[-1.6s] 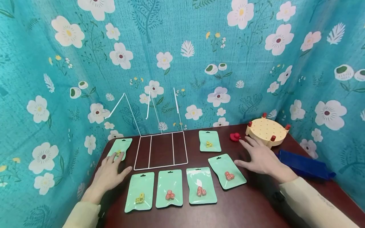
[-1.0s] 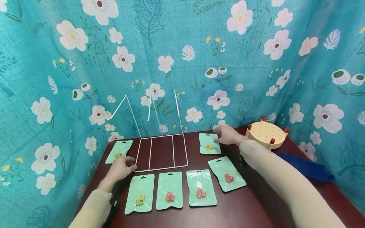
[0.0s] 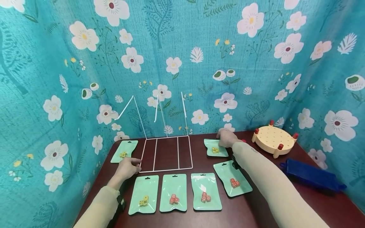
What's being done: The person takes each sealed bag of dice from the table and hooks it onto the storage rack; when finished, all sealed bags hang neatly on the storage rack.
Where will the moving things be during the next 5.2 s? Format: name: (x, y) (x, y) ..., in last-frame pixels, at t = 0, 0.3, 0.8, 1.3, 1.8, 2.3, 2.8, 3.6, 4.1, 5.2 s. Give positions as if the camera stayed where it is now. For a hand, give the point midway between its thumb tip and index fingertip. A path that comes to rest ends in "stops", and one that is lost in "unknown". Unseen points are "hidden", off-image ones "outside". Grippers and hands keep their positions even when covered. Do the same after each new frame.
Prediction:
green bag of yellow dice: (216, 148) (216, 148) (216, 148) (216, 142) (215, 139) (210, 139) (202, 138) (191, 133) (190, 130) (187, 122)
right hand: (221, 141) (221, 142) (222, 140) (221, 134) (220, 130) (216, 130) (209, 131) (200, 126) (198, 123) (195, 114)

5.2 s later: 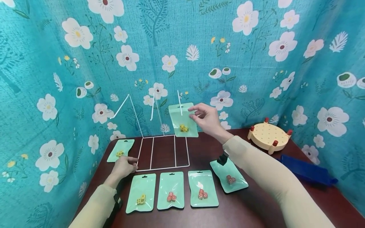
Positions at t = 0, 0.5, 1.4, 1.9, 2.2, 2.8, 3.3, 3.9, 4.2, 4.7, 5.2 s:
green bag of yellow dice: (184, 120) (183, 115) (182, 109) (182, 106) (181, 105) stops
right hand: (192, 113) (191, 107) (190, 101) (190, 98) (190, 97) (195, 110) (213, 146) (230, 163) (231, 165) (231, 163) (233, 160)

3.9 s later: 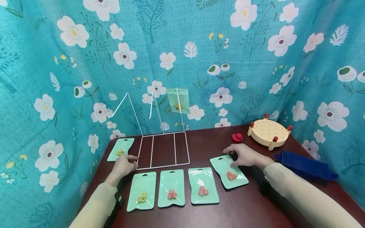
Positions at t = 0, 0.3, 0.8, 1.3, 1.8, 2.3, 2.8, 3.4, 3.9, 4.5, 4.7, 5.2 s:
green bag of red dice: (229, 172) (229, 172) (229, 170) (230, 171) (230, 170) (227, 165) (223, 157) (212, 146) (201, 142) (186, 132) (184, 130) (183, 126)
right hand: (230, 160) (231, 162) (231, 160) (233, 158) (235, 154) (234, 151) (231, 146) (222, 135) (210, 129) (196, 119) (194, 116) (192, 113)

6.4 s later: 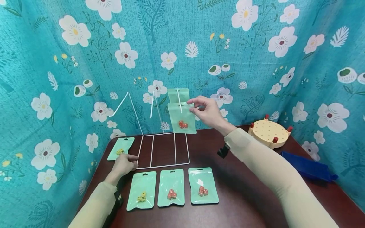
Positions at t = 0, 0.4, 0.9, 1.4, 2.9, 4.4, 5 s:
green bag of red dice: (182, 118) (182, 116) (181, 111) (180, 107) (178, 102) stops
right hand: (191, 106) (190, 103) (189, 99) (187, 96) (196, 113) (207, 174) (208, 170)

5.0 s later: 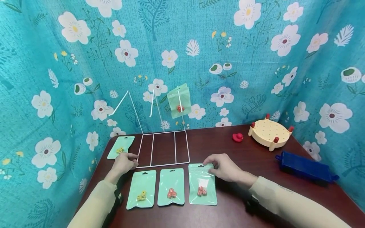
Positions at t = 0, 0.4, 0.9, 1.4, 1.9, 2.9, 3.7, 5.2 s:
green bag of red dice: (202, 184) (201, 183) (201, 176) (197, 165) (185, 155) (161, 139) (152, 131) (152, 116)
right hand: (208, 169) (208, 169) (208, 166) (205, 157) (192, 146) (170, 127) (160, 119) (160, 103)

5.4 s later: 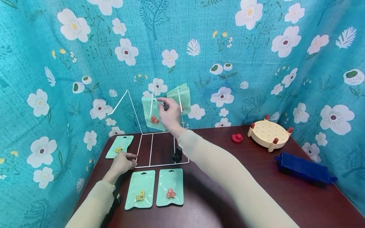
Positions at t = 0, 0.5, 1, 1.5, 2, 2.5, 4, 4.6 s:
green bag of red dice: (153, 113) (154, 110) (153, 107) stops
left hand: (139, 161) (139, 161) (139, 161) (139, 161) (139, 161) (139, 161) (119, 148) (113, 148)
right hand: (160, 101) (161, 98) (160, 97) (160, 100) (171, 122) (189, 147) (190, 153) (189, 154)

